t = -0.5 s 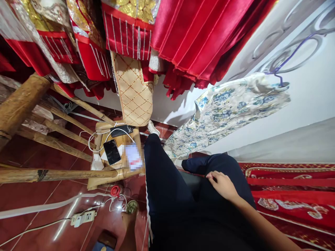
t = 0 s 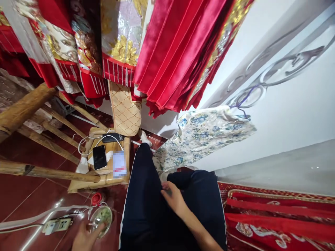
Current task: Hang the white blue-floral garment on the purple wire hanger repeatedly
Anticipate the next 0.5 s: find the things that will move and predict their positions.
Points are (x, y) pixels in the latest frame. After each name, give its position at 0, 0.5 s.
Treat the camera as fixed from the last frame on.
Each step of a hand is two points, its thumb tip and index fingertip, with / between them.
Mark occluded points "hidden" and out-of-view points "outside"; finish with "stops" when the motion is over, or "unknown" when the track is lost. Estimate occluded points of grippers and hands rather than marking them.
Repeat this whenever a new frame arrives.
right hand: (164, 191)/(162, 186) (168, 194)/(179, 166)

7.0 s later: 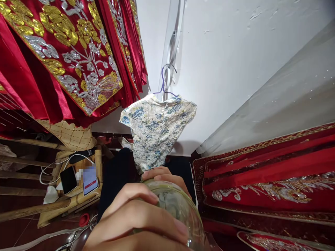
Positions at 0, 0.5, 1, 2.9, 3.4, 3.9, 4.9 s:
white blue-floral garment: (156, 129) (156, 129) (156, 129) (156, 129) (156, 129) (153, 133) (149, 136)

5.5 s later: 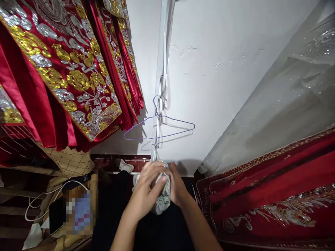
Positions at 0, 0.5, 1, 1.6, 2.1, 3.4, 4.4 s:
white blue-floral garment: (159, 190) (155, 171) (149, 165) (164, 157) (160, 158) (155, 156) (147, 159)
purple wire hanger: (159, 123) (159, 123) (159, 123) (159, 123) (159, 123) (161, 121) (165, 121)
left hand: (165, 175)/(169, 170) (135, 165)/(132, 169) (127, 134)/(132, 131) (132, 126)/(135, 123) (132, 128)/(130, 131) (143, 155)/(140, 149) (141, 174)/(145, 170)
right hand: (169, 163)/(153, 170) (167, 139)/(165, 132) (170, 149)/(169, 150) (198, 134)/(197, 138) (208, 127)/(193, 127) (181, 143)/(183, 121) (157, 175)/(156, 176)

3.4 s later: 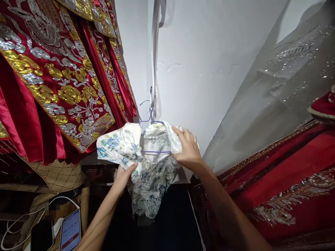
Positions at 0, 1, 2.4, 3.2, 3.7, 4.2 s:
white blue-floral garment: (148, 164) (141, 167) (149, 163) (146, 160) (158, 177) (153, 199)
left hand: (136, 163)/(133, 158) (135, 185)/(138, 179) (153, 191)/(152, 197) (105, 144)/(107, 146) (141, 177)/(140, 180) (152, 171)/(157, 169)
right hand: (172, 150)/(173, 128) (150, 184)/(150, 185) (163, 134)/(161, 139) (151, 171)/(153, 179) (172, 189)/(174, 197) (157, 185)/(149, 185)

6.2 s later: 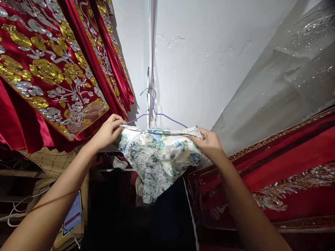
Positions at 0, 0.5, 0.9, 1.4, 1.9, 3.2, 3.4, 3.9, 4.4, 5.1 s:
white blue-floral garment: (156, 159) (152, 155) (159, 152) (151, 162) (136, 198) (155, 156) (154, 153) (154, 151) (151, 151) (149, 157)
purple wire hanger: (153, 119) (153, 119) (160, 105) (148, 119) (121, 164) (147, 118) stops
left hand: (122, 127)/(126, 127) (126, 120)/(126, 119) (132, 108)/(137, 104) (139, 124)/(143, 119) (120, 165)/(121, 170) (149, 175)/(153, 168) (152, 177)/(159, 171) (154, 181)/(144, 170) (153, 159)/(142, 153) (150, 136)/(136, 131)
right hand: (188, 138)/(191, 136) (189, 134)/(185, 131) (208, 131)/(200, 132) (188, 164)/(181, 166) (170, 161)/(164, 161) (174, 170)/(177, 167) (152, 183)/(153, 176) (157, 178)/(158, 181) (153, 175)/(154, 182) (153, 135)/(151, 134)

